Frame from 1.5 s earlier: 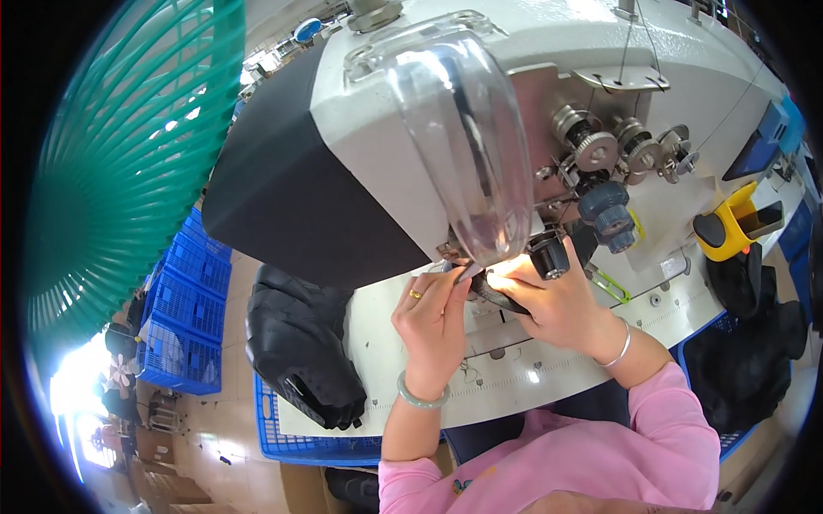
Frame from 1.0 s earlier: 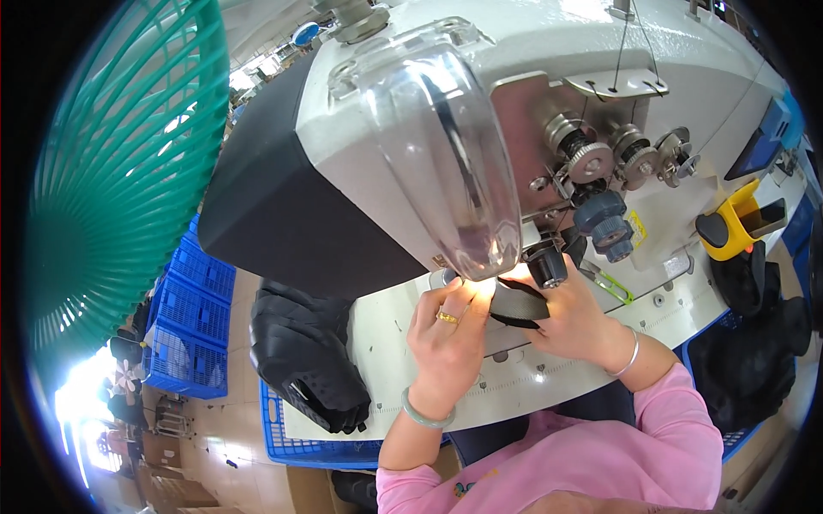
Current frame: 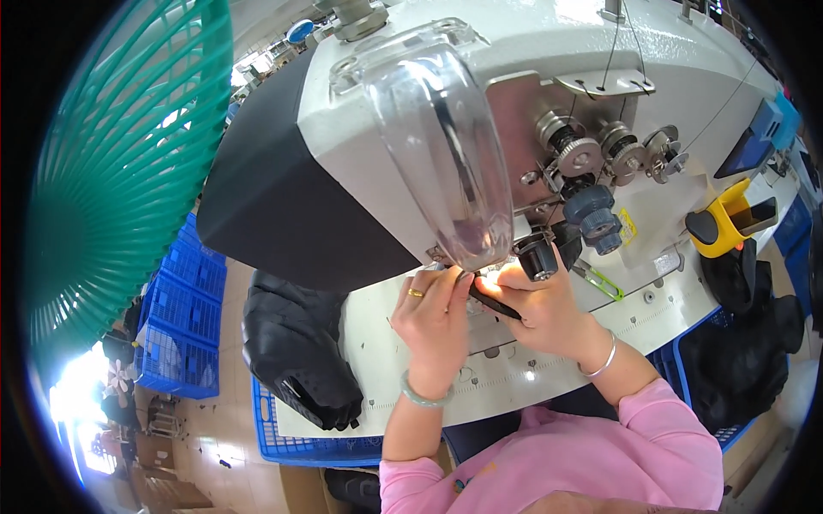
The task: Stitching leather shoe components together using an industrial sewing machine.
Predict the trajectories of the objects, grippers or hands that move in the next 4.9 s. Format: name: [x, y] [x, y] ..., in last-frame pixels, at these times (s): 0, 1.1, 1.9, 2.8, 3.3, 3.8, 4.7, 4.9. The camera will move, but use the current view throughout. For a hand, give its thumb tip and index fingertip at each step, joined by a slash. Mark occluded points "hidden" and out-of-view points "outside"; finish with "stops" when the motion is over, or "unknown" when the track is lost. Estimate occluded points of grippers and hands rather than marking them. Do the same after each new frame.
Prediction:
black leather shoe upper: [507, 294] [507, 297] [506, 295] [504, 293] [515, 277] [508, 288] [510, 273] [507, 277]
left hand: [468, 281]/[463, 273] [456, 303]/[471, 283] [465, 298]/[472, 286] [457, 302]/[473, 282] [460, 277]/[459, 266] [458, 309]/[473, 290] [453, 298]/[456, 273] [459, 306]/[471, 284]
right hand: [500, 312]/[482, 287] [516, 310]/[492, 296] [501, 318]/[492, 293] [504, 317]/[491, 296] [489, 313]/[481, 294] [513, 312]/[504, 311] [509, 314]/[498, 305] [511, 312]/[499, 307]

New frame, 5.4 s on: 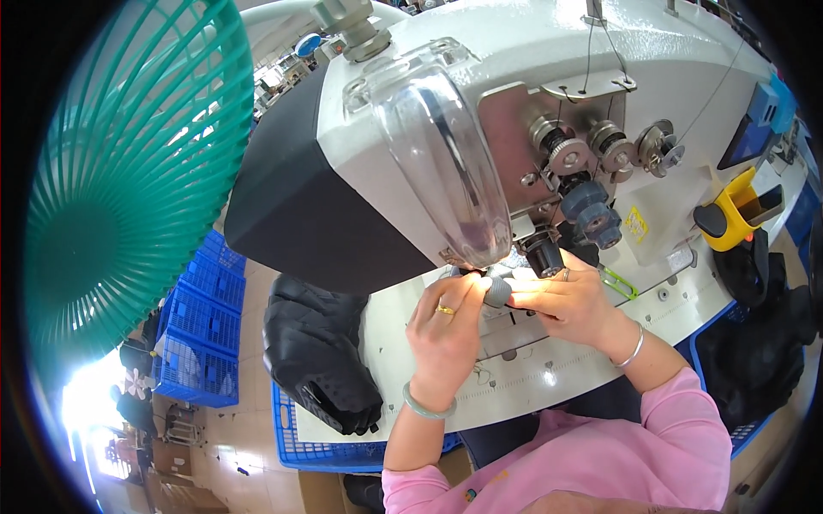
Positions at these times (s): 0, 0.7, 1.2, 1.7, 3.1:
black leather shoe upper: [517, 276] [521, 276] [521, 277] [521, 276] [530, 298]
right hand: [536, 301]/[514, 302] [532, 311]/[510, 307] [529, 309]/[508, 304] [521, 314]/[505, 305] [522, 298]/[514, 273]

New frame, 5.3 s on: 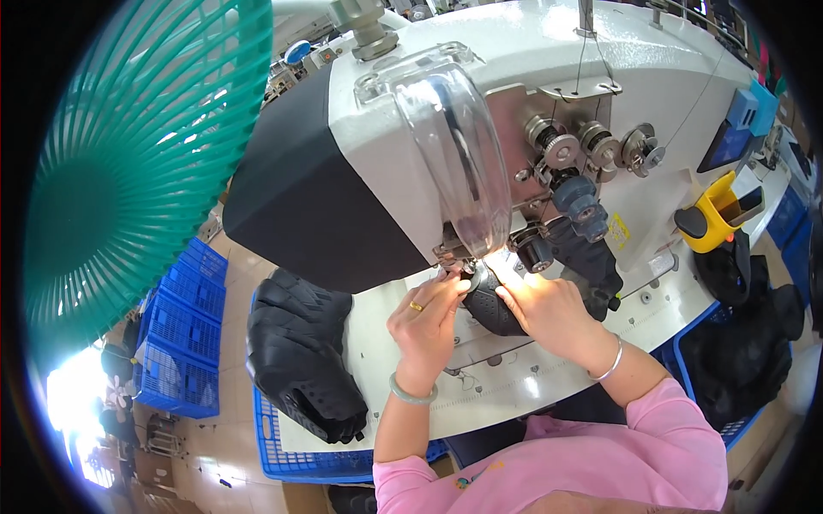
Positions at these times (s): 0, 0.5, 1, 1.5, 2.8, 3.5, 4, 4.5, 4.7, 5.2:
black leather shoe upper: [512, 296] [513, 293] [509, 286] [508, 275] [478, 265] [479, 329] [478, 380] [495, 380] [490, 382] [464, 396]
left hand: [457, 293]/[458, 280] [455, 294]/[462, 281] [457, 295]/[466, 280] [464, 292]/[467, 279] [477, 310]/[470, 280] [357, 233]/[349, 218] [443, 340]/[440, 357] [460, 339]/[470, 347] [465, 354]/[471, 350] [416, 370]/[428, 374]
right hand: [502, 298]/[501, 275] [497, 289]/[506, 283] [506, 269]/[512, 267] [495, 262]/[478, 242] [511, 277]/[490, 257] [517, 244]/[512, 228] [470, 338]/[455, 337] [485, 313]/[487, 340] [477, 320]/[485, 341] [443, 357]/[453, 362]

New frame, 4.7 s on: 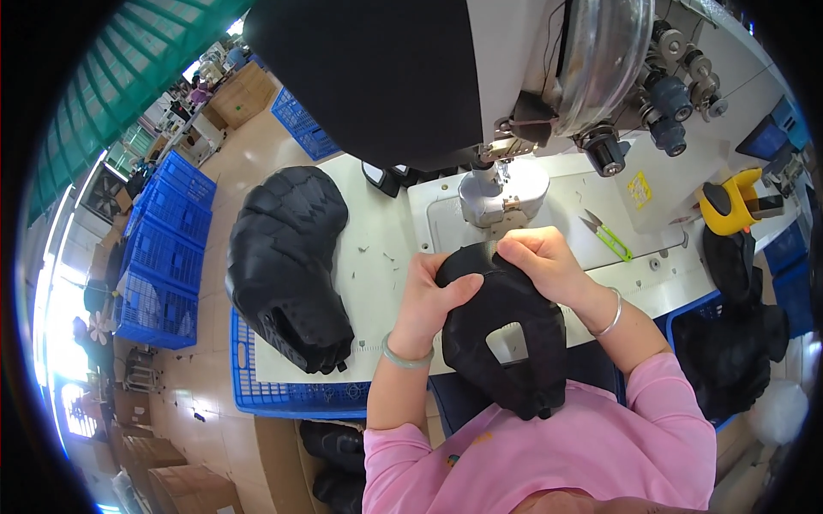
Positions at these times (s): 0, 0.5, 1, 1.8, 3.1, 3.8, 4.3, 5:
black leather shoe upper: [502, 316] [471, 329] [388, 361] [376, 346] hidden hidden hidden hidden
stack of black shoe uppers: [287, 263] [287, 263] [287, 263] [287, 263] [341, 269] [295, 478] [339, 471] [342, 473]
left hand: [478, 279]/[483, 277] [418, 293]/[431, 299] [372, 364]/[345, 334] [380, 365]/[332, 325] [313, 328]/[267, 282] [351, 492]/[308, 509] [366, 473]/[323, 471] [300, 425]/[272, 423]
right hand: [497, 243]/[499, 270] [453, 280]/[461, 288] [355, 332]/[358, 331] [345, 320]/[347, 314] [349, 196]/[349, 210] [264, 452]/[245, 430] [399, 438]/[383, 432] [557, 329]/[548, 320]

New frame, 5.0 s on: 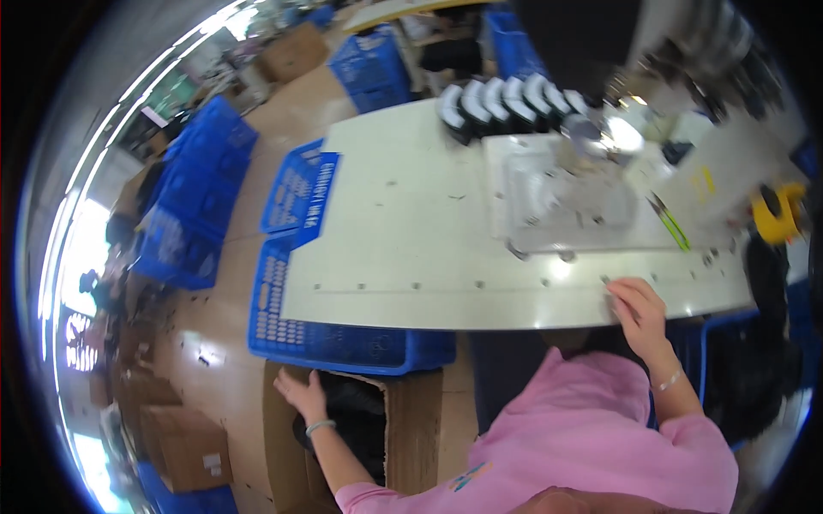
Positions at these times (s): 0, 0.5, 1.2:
left hand: [315, 375]/[285, 370] [432, 340]/[418, 340] [430, 334]/[429, 337]
right hand: [618, 301]/[612, 289] [581, 310]/[572, 292] [557, 307]/[544, 280]

